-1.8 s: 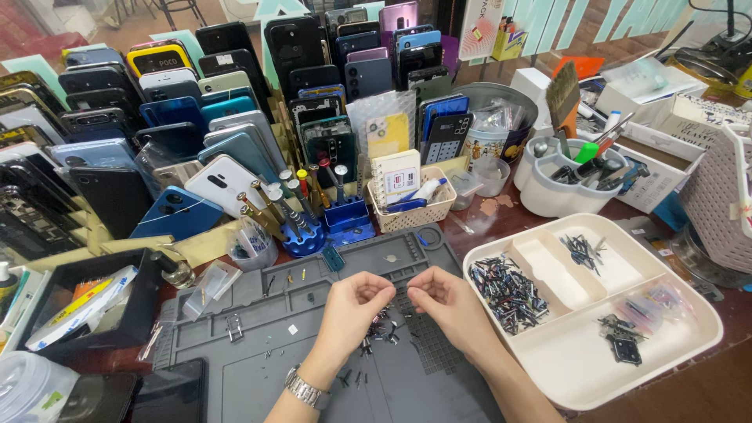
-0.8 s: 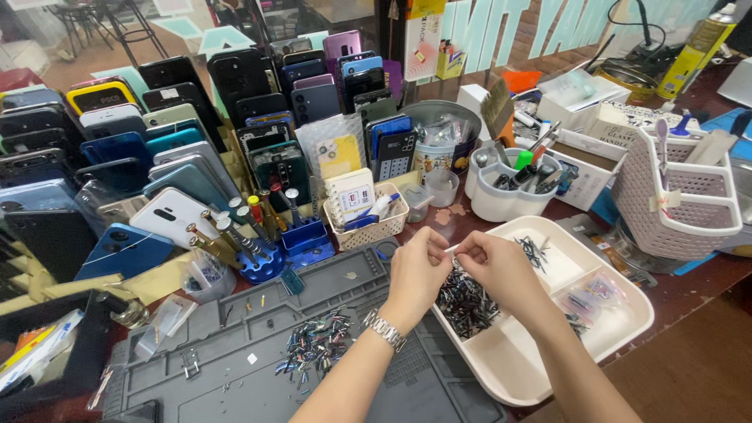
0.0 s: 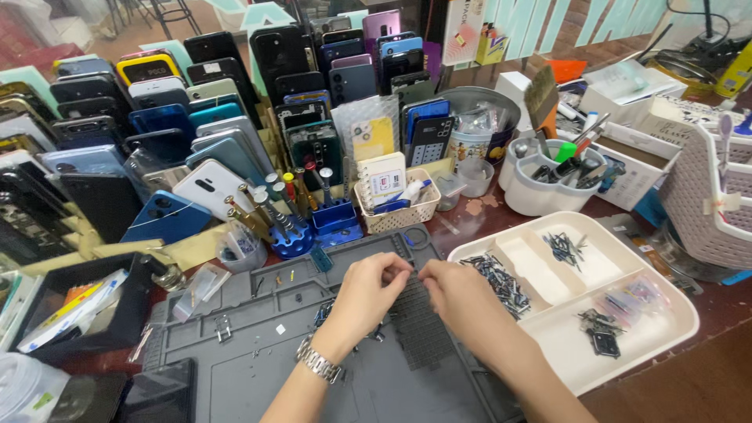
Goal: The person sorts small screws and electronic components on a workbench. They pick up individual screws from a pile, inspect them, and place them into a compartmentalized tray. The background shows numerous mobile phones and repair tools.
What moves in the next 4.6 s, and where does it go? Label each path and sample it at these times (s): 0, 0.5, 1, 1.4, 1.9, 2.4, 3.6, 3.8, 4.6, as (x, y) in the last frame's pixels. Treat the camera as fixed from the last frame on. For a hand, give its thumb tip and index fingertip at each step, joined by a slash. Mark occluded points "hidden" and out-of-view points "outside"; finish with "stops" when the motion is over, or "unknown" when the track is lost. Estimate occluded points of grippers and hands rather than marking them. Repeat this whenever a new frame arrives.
bunch of small dark phone buttons: hidden hidden (381, 301) (395, 276) (385, 284) (398, 274) (380, 285) (383, 284) (398, 276)
left hand: (407, 275)/(406, 272) (373, 310)/(369, 305) (377, 311)/(377, 299) (383, 314)/(383, 308) (380, 289)/(377, 290) (393, 339)/(391, 329) (378, 289)/(367, 280) (384, 292)/(378, 286) (402, 342)/(396, 337)
right hand: (427, 286)/(425, 282) (393, 320)/(396, 313) (393, 300)/(399, 299) (402, 280)/(397, 277) (390, 290)/(386, 287) (397, 277)/(400, 278) (386, 290)/(379, 288) (392, 284)/(388, 283) (397, 280)/(396, 279)

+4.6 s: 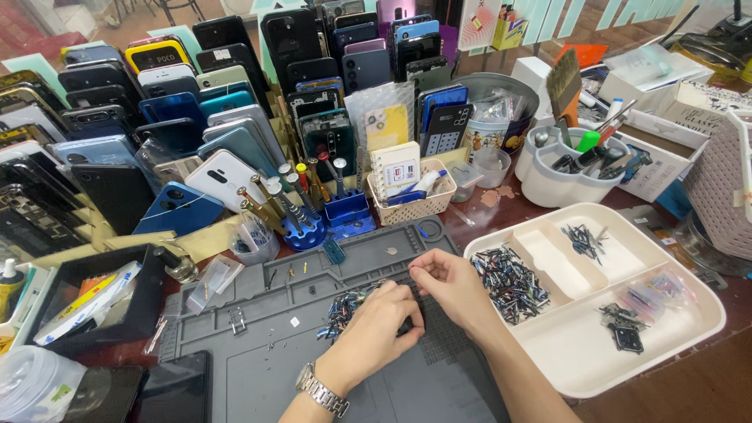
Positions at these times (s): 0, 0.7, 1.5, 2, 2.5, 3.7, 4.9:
bunch of small dark phone buttons: (412, 268) (447, 256) hidden hidden hidden hidden hidden
pinch of small metallic phone parts: hidden hidden hidden hidden (353, 298) (347, 286) (352, 281)
left hand: (418, 335)/(412, 330) (445, 261)/(442, 252) (466, 245)/(464, 241) (360, 277)/(362, 274) (345, 306)/(340, 296) (340, 288)/(338, 281) (349, 283)/(351, 279)
right hand: (412, 272)/(411, 272) (455, 260)/(455, 260) (494, 245)/(495, 238) (379, 299)/(376, 288) (370, 300)/(372, 291) (355, 287)/(359, 288) (359, 279)/(357, 276)

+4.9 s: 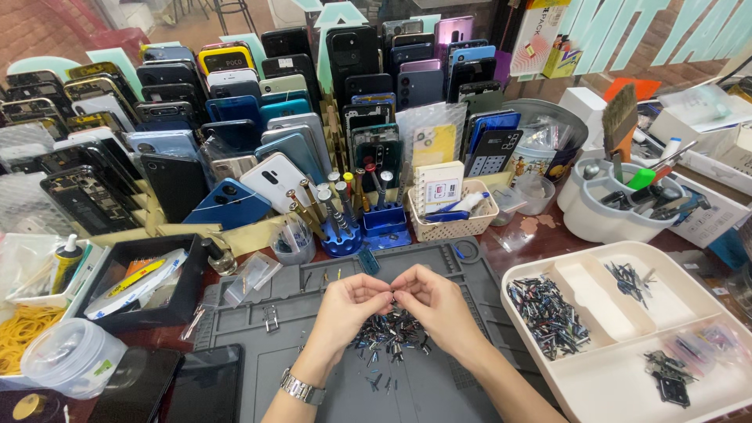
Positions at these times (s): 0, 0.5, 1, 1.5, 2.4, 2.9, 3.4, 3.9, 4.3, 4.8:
pinch of small metallic phone parts: (391, 294) (392, 294) (391, 293) (390, 292) (390, 295) (391, 295) (393, 292) (420, 285) (542, 277) hidden
left hand: (388, 296)/(390, 292) (385, 292)/(387, 291) (382, 289)/(386, 289) (382, 290)/(386, 289) (384, 291)/(387, 291) (383, 292)/(387, 292) (383, 291)/(387, 290) (414, 284)/(418, 282) (535, 276)/(536, 279) (508, 272)/(510, 266)
right hand: (399, 293)/(396, 289) (398, 293)/(397, 279) (402, 287)/(400, 272) (399, 290)/(393, 280) (433, 272)/(435, 256) (432, 268)/(431, 256) (403, 287)/(388, 271) (428, 291)/(424, 280) (553, 281)/(549, 270) (532, 274)/(528, 265)

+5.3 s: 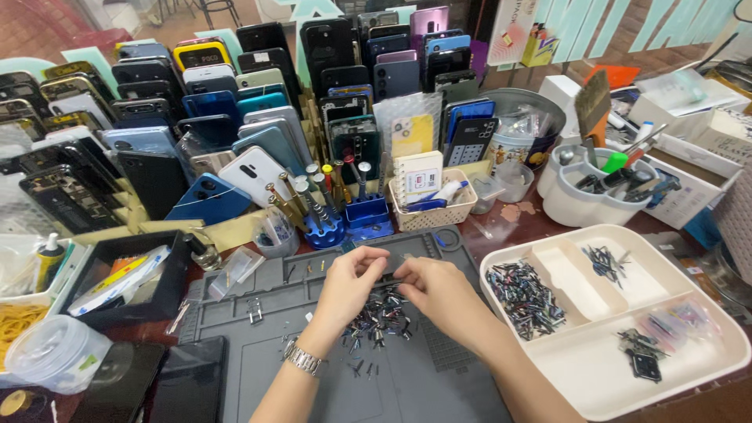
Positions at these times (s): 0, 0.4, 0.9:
left hand: (383, 260)/(387, 256) (341, 266)/(346, 277) (345, 305)/(347, 301)
right hand: (401, 289)/(400, 275) (360, 328)/(363, 307) (357, 326)/(364, 311)

